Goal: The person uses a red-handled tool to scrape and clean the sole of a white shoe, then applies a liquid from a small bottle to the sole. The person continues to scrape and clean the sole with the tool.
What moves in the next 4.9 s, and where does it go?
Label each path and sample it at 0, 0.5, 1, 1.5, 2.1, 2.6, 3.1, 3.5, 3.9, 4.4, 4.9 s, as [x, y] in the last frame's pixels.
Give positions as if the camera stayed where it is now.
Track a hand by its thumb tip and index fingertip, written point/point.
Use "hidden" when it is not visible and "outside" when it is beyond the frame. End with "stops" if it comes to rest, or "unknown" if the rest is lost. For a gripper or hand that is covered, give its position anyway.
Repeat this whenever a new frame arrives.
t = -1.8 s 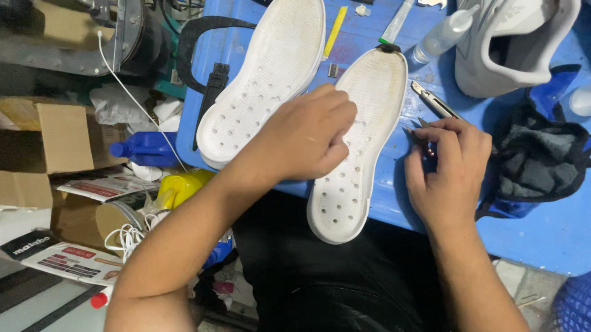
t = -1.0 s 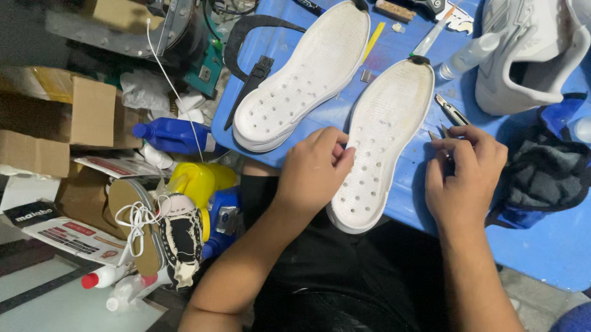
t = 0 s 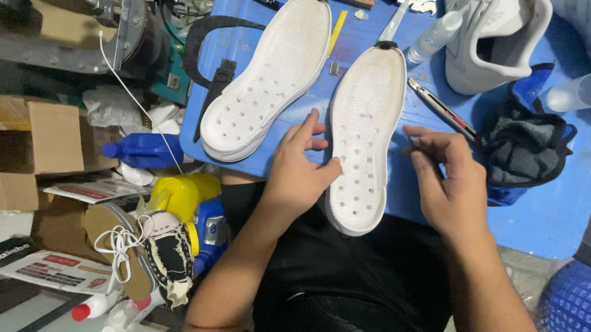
white shoe sole with black toe tip: [366, 138] [340, 153] [323, 180] [326, 187] [330, 188] [336, 185] [327, 160] [325, 136] [322, 159] stops
red-handled thread snips: [420, 148] [373, 178] [406, 124] [390, 120] [383, 147] [386, 137] [417, 139] [417, 126] stops
small clear squeeze bottle: [436, 37] [436, 37] [436, 37] [436, 37] [436, 37] [436, 37] [436, 37] [445, 36] [432, 80] [416, 111] [422, 101]
left hand: [338, 162]/[314, 112] [329, 144]/[333, 109] [342, 126]/[357, 142] [337, 129]/[360, 127] [335, 130]/[360, 153] [345, 131]/[357, 165] [307, 120]/[358, 121] [321, 79]/[367, 75] [327, 94]/[375, 56] [320, 92]/[365, 80] [319, 90]/[367, 84]
right hand: [418, 154]/[424, 144] [370, 181]/[369, 164] [399, 131]/[403, 118] [398, 134]/[400, 130] [381, 157]/[382, 147] [389, 149]/[391, 144] [408, 154]/[409, 134] [438, 69]/[475, 23] [418, 101]/[435, 69] [405, 126]/[419, 99] [413, 116]/[420, 81]

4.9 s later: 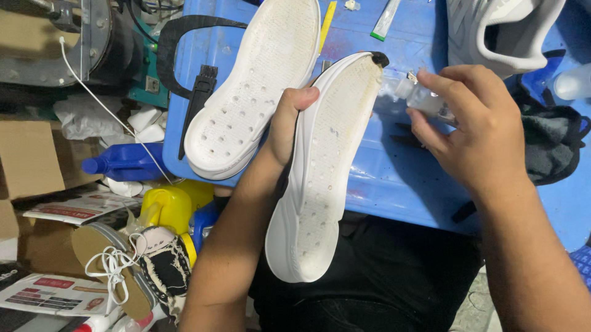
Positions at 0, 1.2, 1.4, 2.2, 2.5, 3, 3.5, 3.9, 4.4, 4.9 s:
white shoe sole with black toe tip: [320, 166] [323, 164] [323, 165] [324, 167] [316, 170] [311, 173] [316, 171] [311, 173] [313, 180] [343, 171]
red-handled thread snips: [411, 138] [411, 138] [411, 138] [411, 138] [411, 138] [411, 138] [431, 95] [438, 88] stops
silver and red utility knife: [413, 78] [413, 78] [413, 78] [413, 78] [441, 93] [482, 126] [446, 113] [404, 107] [403, 112] [427, 102]
small clear squeeze bottle: [427, 100] [419, 133] [415, 139] [427, 6] [421, 18] stops
left hand: [311, 90]/[363, 78] [317, 96]/[363, 68] [316, 97]/[362, 69] [314, 101]/[361, 67] [309, 104]/[362, 56] [309, 105]/[369, 60] [313, 101]/[367, 59] [320, 85]/[366, 64] [337, 86]/[370, 65] [390, 99]/[392, 49]
right hand: [414, 112]/[422, 74] [412, 148]/[412, 115] [406, 152]/[404, 118] [423, 18]/outside [444, 95]/[456, 79] [462, 125]/[472, 105] [430, 110]/[434, 89] [406, 112]/[406, 98] [404, 119]/[404, 107] [423, 105]/[424, 94]

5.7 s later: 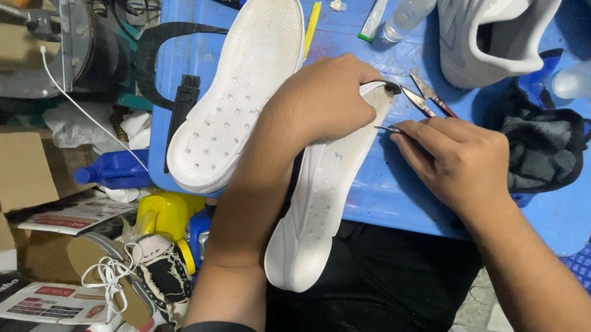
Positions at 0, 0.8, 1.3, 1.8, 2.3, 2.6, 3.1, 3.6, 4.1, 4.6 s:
white shoe sole with black toe tip: [325, 184] [328, 177] [327, 178] [325, 178] [325, 178] [326, 178] [327, 178] [329, 178] [331, 166] [330, 168]
silver and red utility knife: [404, 135] [402, 136] [403, 129] [400, 142] [404, 146] [406, 143] [395, 160] [399, 134] [395, 115] [389, 137]
left hand: [362, 106]/[389, 81] [366, 97]/[382, 76] [364, 102]/[378, 83] [360, 101]/[378, 82] [362, 106]/[380, 87] [365, 106]/[381, 88] [363, 103]/[379, 87] [384, 98]/[411, 81] [382, 79]/[399, 42] [386, 80]/[402, 41]
right hand: [396, 137]/[405, 129] [392, 138]/[402, 129] [392, 133]/[400, 123] [386, 145]/[392, 132] [388, 149]/[385, 129] [391, 142]/[386, 123] [377, 158]/[374, 142] [386, 135]/[383, 117] [378, 116]/[377, 104] [368, 133]/[366, 120]

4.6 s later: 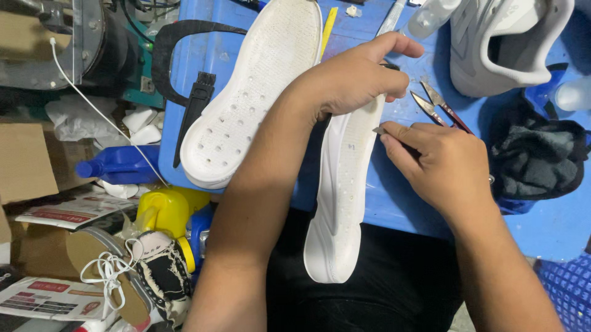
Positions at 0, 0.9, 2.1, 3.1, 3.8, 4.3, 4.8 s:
white shoe sole with black toe tip: [344, 173] [351, 173] [357, 173] [356, 176] stops
silver and red utility knife: [406, 146] [446, 138] [454, 129] [450, 137] [450, 128] stops
right hand: [385, 140]/[384, 128] [391, 126]/[394, 126] [402, 124]/[400, 113] [398, 132]/[396, 124] [401, 123]/[400, 113] [397, 122]/[398, 116] [402, 125]/[403, 117]

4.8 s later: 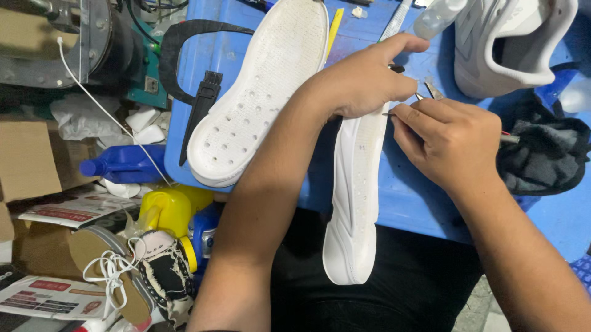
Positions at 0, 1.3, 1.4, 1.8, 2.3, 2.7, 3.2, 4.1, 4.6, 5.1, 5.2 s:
silver and red utility knife: [449, 127] [447, 136] [445, 143] [449, 143] [450, 146] [450, 144] [453, 142] [450, 154] [433, 170] [432, 166] [416, 176]
left hand: [410, 89]/[424, 43] [409, 89]/[424, 43] [407, 89]/[424, 42] [403, 92]/[421, 51] [406, 92]/[425, 51] [403, 94]/[420, 55] [404, 93]/[424, 52] [406, 93]/[427, 52] [406, 95]/[423, 54] [407, 92]/[428, 49] [405, 95]/[428, 53]
right hand: [402, 122]/[403, 114] [396, 130]/[398, 124] [394, 140]/[392, 134] [395, 140]/[395, 133] [396, 142]/[395, 137] [396, 137]/[396, 132] [398, 137]/[398, 131] [395, 147]/[396, 142] [386, 168]/[386, 158] [388, 161]/[389, 152] [388, 170]/[386, 161]

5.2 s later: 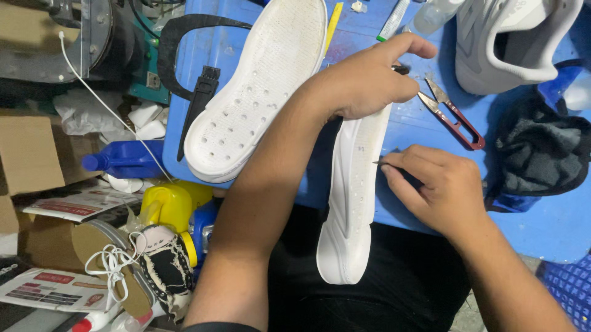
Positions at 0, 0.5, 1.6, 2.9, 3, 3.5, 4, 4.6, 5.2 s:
white shoe sole with black toe tip: [355, 174] [350, 174] [343, 178] [347, 184] [345, 179] [339, 132] [356, 92] [348, 68] [351, 84]
silver and red utility knife: [414, 176] [429, 187] [429, 187] [429, 187] [429, 187] [429, 187] [429, 187] hidden hidden
small clear squeeze bottle: [438, 13] [438, 13] [438, 13] [438, 13] [438, 13] [438, 13] [438, 13] [438, 13] [428, 50]
dark grey and blue cloth: [543, 150] [549, 133] [397, 169] [515, 150] [512, 152] [541, 170] stops
left hand: [405, 94]/[430, 51] [414, 90]/[428, 57] [429, 113]/[411, 41] [443, 111]/[419, 38] [434, 109]/[417, 34] [389, 10]/[378, 8] [343, 46]/[380, 62] [329, 10]/[387, 20] [343, 36]/[377, 35]
right hand: [386, 170]/[384, 160] [507, 165]/[575, 128] [387, 201]/[374, 173] [492, 176]/[510, 122] [487, 178]/[540, 115] [363, 188]/[359, 155] [374, 171]/[379, 136] [434, 97]/[510, 41] [412, 75]/[439, 44]

